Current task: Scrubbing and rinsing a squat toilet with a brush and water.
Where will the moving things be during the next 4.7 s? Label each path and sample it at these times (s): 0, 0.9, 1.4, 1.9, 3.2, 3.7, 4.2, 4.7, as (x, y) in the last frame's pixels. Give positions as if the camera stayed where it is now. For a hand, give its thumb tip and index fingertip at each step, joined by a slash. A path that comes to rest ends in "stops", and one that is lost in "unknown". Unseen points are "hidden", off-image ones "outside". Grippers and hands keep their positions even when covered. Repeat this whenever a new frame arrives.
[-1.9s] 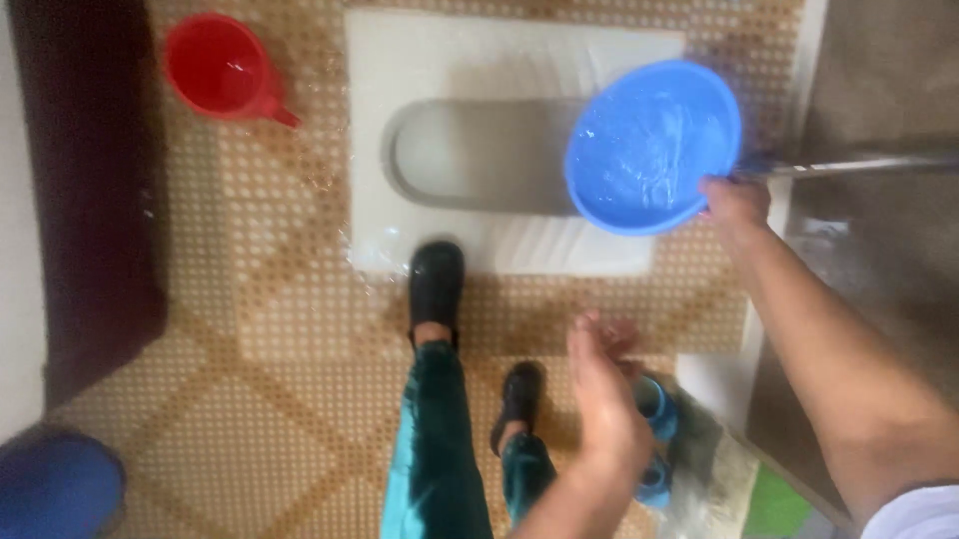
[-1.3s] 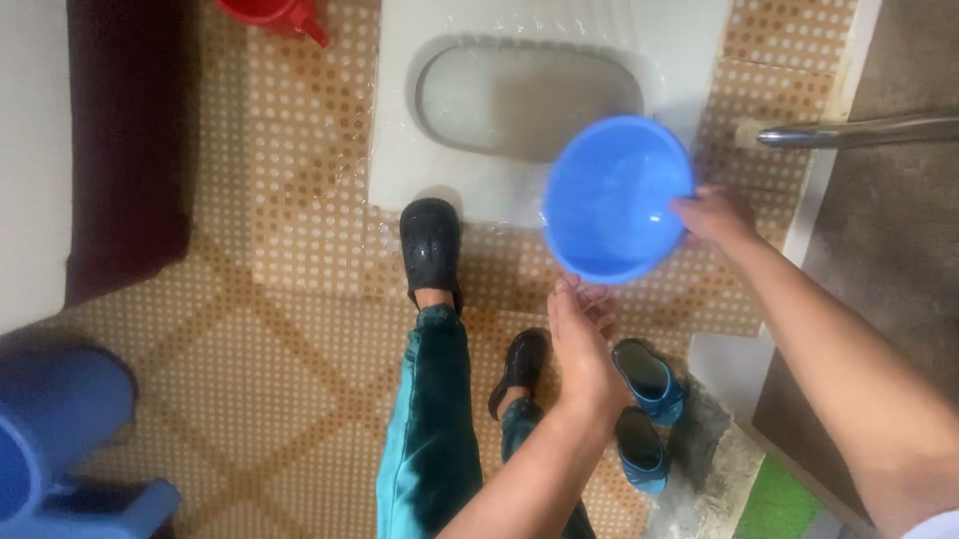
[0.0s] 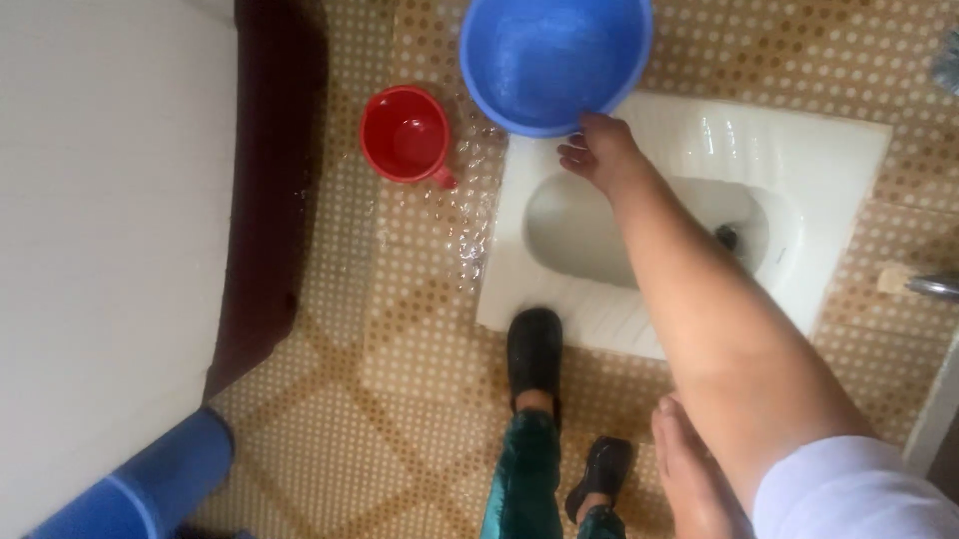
grey toilet brush with teal bristles: (949, 63) (949, 63) (949, 63) outside (573, 242) (565, 268) (652, 236) (642, 241)
left hand: (655, 407)/(681, 389) (850, 474)/(866, 486) unknown
right hand: (583, 113)/(574, 122) outside outside outside (587, 309)/(588, 316) (604, 346)/(605, 346) (660, 291)/(653, 296) (665, 291)/(660, 299)

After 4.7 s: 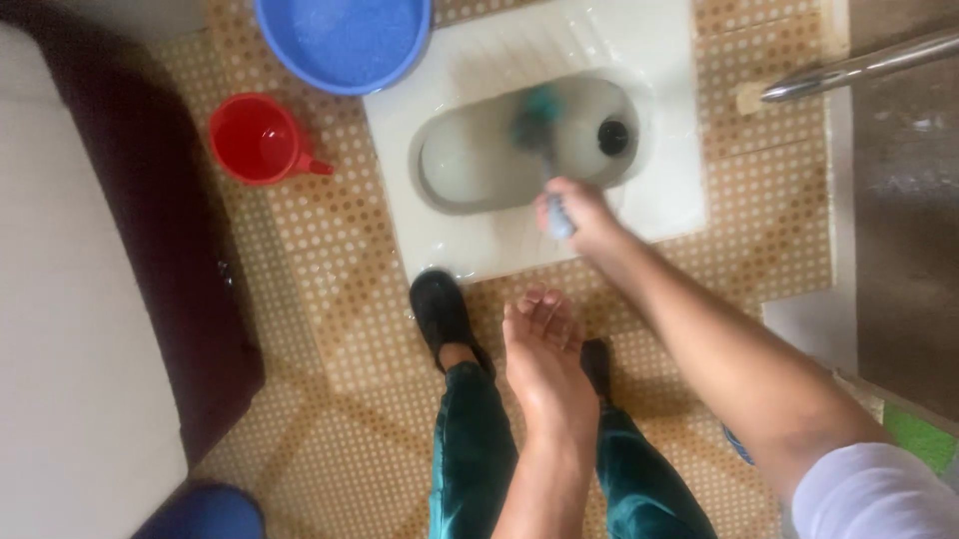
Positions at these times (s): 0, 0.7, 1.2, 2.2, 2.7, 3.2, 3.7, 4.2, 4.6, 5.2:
blue plastic basin: (343, 25) (343, 25) (343, 25) (343, 25) (343, 25) (357, 14) (402, 99) (386, 273) (440, 281) (538, 258)
grey toilet brush with teal bristles: (548, 162) (481, 209) (537, 198) (633, 184) (553, 196) (564, 204) (643, 169) (602, 192) (613, 201) (669, 156)
left hand: (510, 307)/(540, 293) (529, 298)/(560, 284) (531, 304)/(560, 289) (553, 311)/(581, 295) (443, 277)/(454, 285) (370, 83)/(375, 94) (401, 194)/(394, 186) (330, 324)/(322, 320) (393, 312)/(377, 310) (511, 276)/(499, 272)
right hand: (551, 183)/(549, 192) (505, 247)/(498, 240) (613, 212)/(582, 210) (707, 184)/(701, 187) (626, 203)/(625, 207) (649, 199)/(601, 189) (731, 173)/(703, 175) (680, 198)/(657, 201) (703, 205)/(693, 207) (726, 187)/(727, 183)

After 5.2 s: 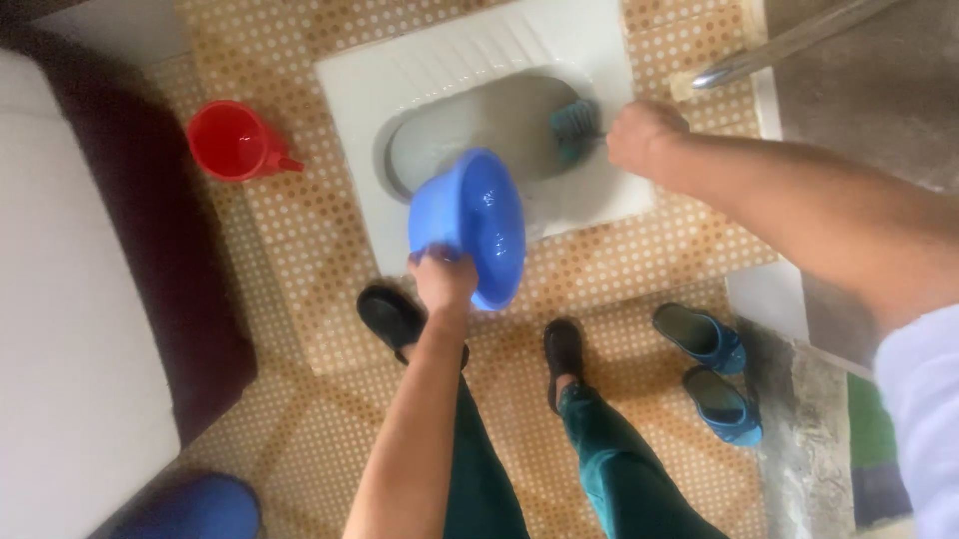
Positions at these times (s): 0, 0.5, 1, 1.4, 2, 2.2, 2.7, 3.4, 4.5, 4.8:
blue plastic basin: (469, 229) (357, 203) (319, 24) outside (308, 28) stops
grey toilet brush with teal bristles: (593, 138) (449, 194) (498, 136) (504, 147) (571, 151) (590, 134) (592, 128) (578, 173) (493, 190) (544, 194)
left hand: (457, 252)/(447, 250) (344, 219)/(338, 232) (324, 47)/(302, 55) (257, 35)/(267, 38) (415, 248)/(427, 249) (455, 274)/(455, 268) (514, 286)/(517, 283) (493, 270)/(499, 265) (458, 269)/(470, 259) (459, 275)/(476, 266)
right hand: (636, 160)/(639, 157) (478, 223)/(480, 223) (512, 155)/(514, 160) (512, 180)/(506, 178) (564, 157)/(559, 162) (602, 176)/(609, 155) (612, 155)/(615, 149) (587, 215)/(593, 213) (531, 250)/(518, 206) (519, 258)/(509, 213)

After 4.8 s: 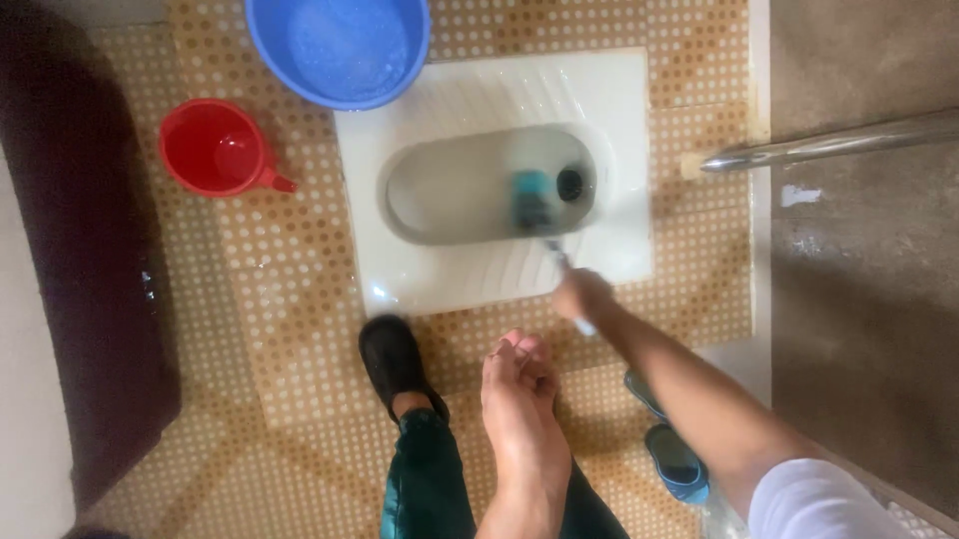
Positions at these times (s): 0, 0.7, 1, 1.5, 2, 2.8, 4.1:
grey toilet brush with teal bristles: (554, 250) (499, 243) (567, 216) (584, 228) (533, 222) (478, 238) (629, 297)
left hand: (501, 349)/(520, 340) (499, 355)/(521, 343) (491, 358)/(511, 348) (488, 343)/(511, 332) (485, 336)/(507, 322) (500, 342)/(521, 329) (523, 334)/(544, 318)
right hand: (523, 313)/(514, 264) (538, 307)/(532, 262) (555, 234)/(554, 235) (569, 226)/(564, 226) (518, 251)/(524, 242) (549, 294)/(532, 256) (668, 390)/(674, 361)

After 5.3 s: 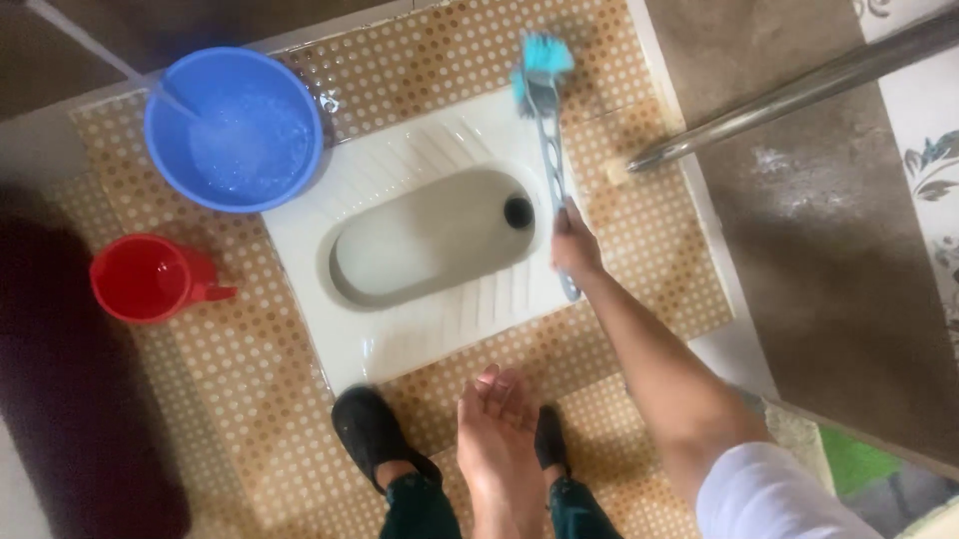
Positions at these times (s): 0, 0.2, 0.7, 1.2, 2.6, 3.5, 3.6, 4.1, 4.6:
grey toilet brush with teal bristles: (553, 162) (532, 239) (476, 236) (553, 197) (567, 366) (391, 506) (337, 537) (595, 436) (464, 430)
left hand: (469, 392)/(494, 379) (472, 384)/(497, 371) (473, 381)/(499, 369) (466, 387)/(489, 378) (467, 443)/(488, 438) outside outside outside outside
right hand: (562, 227)/(570, 213) (549, 296)/(556, 274) (517, 310)/(521, 286) (572, 252)/(575, 229) (629, 441)/(629, 409) outside/(450, 537) outside (589, 511)/(598, 486) (518, 510)/(520, 479)

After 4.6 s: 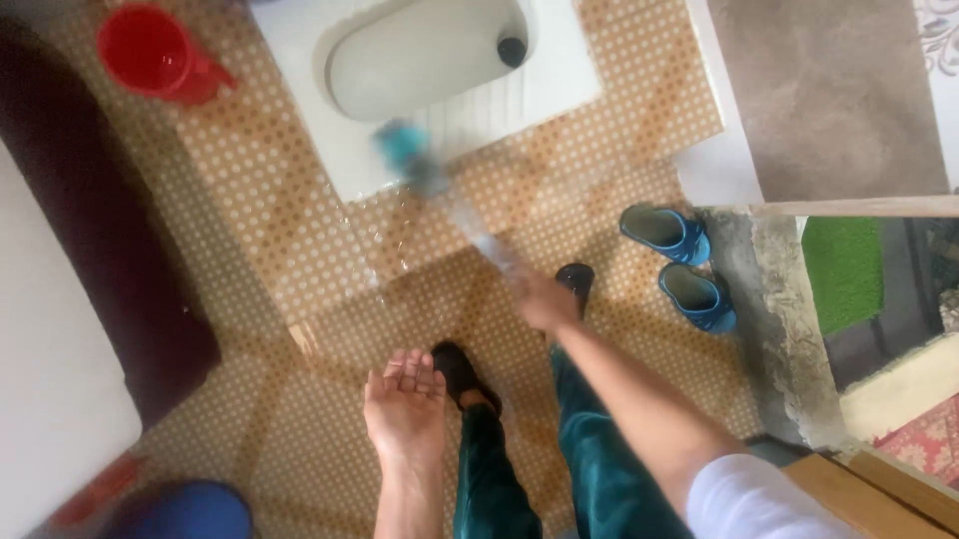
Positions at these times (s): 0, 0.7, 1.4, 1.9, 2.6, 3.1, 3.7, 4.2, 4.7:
grey toilet brush with teal bristles: (462, 214) (707, 163) (617, 17) outside outside outside (472, 34) (582, 21) (613, 48)
left hand: (371, 373)/(400, 357) (523, 210)/(556, 202) (568, 101)/(599, 102) (557, 50)/(586, 52) (526, 47)/(553, 37) (535, 61)/(556, 50) (518, 54)/(539, 41) (531, 53)/(551, 46) (538, 64)/(559, 57)
right hand: (514, 281)/(515, 262) (711, 212)/(715, 200) (649, 84)/(649, 67) (622, 24)/(623, 27) (537, 40)/(539, 10) (525, 54)/(522, 28) (536, 95)/(530, 67) (609, 85)/(615, 63) (639, 115)/(646, 91)

